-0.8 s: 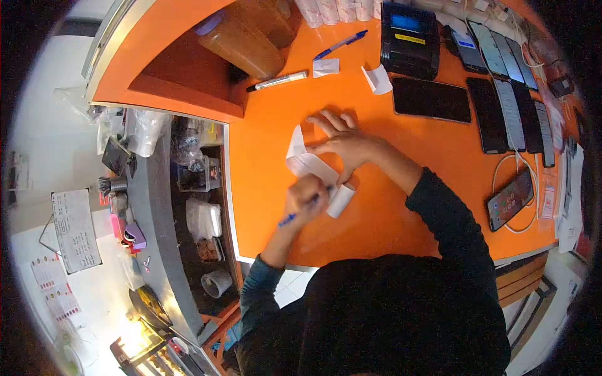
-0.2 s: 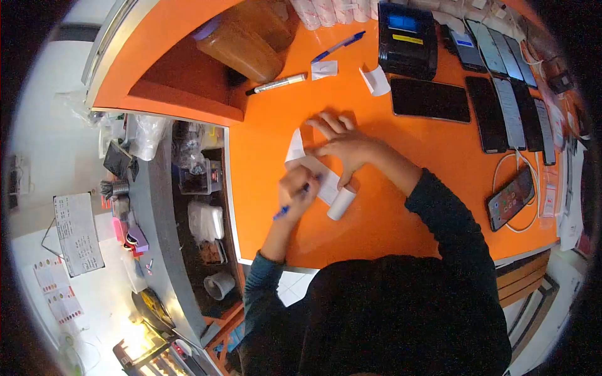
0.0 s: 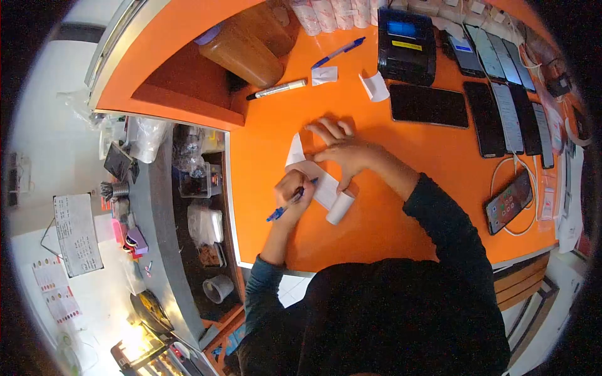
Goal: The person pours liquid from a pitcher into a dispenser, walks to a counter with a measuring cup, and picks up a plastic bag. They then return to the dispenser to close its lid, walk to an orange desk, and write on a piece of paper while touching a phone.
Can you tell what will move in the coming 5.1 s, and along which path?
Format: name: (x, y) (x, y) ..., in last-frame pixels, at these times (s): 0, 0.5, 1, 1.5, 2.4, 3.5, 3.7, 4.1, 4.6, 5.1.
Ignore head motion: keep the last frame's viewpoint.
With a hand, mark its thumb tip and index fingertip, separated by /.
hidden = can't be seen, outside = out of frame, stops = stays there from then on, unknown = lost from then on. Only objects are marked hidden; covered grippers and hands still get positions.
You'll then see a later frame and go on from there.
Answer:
blue ballpoint pen: (293, 199) (295, 204) (290, 198) (273, 181) (377, 142) (378, 158) (376, 157) (381, 160) (371, 144) (387, 167)
long curled strip of receipt paper: (319, 178) (318, 176) (315, 174) (301, 150) stops
small white paper slip: (374, 86) (374, 86) (374, 86) (359, 87) (401, 151) (404, 151) (405, 151) (406, 153) (402, 152) (409, 154)
left hand: (316, 187)/(313, 193) (319, 192)/(316, 198) (298, 181)/(302, 173) (258, 181)/(279, 147) (395, 131)/(387, 121) (398, 144)/(394, 143) (397, 144)/(394, 144) (400, 148)/(398, 146) (393, 132)/(389, 131) (407, 153)/(404, 151)
right hand: (347, 191)/(309, 159) (346, 191)/(312, 159) (343, 186)/(310, 154) (363, 104)/(360, 76) (415, 162)/(416, 141) unknown

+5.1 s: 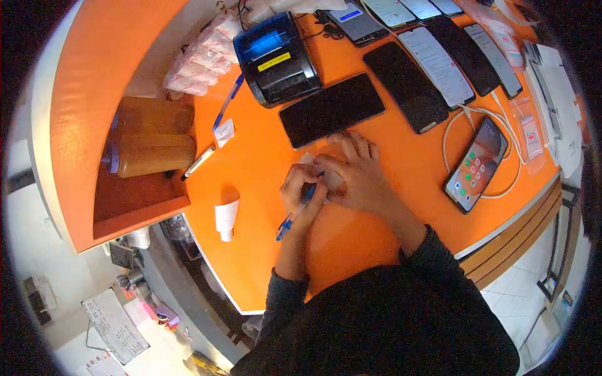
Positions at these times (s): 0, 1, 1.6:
blue ballpoint pen: (300, 207) (270, 199) (275, 209)
left hand: (319, 179)/(312, 181) (293, 172)/(283, 175) (302, 180)/(295, 184)

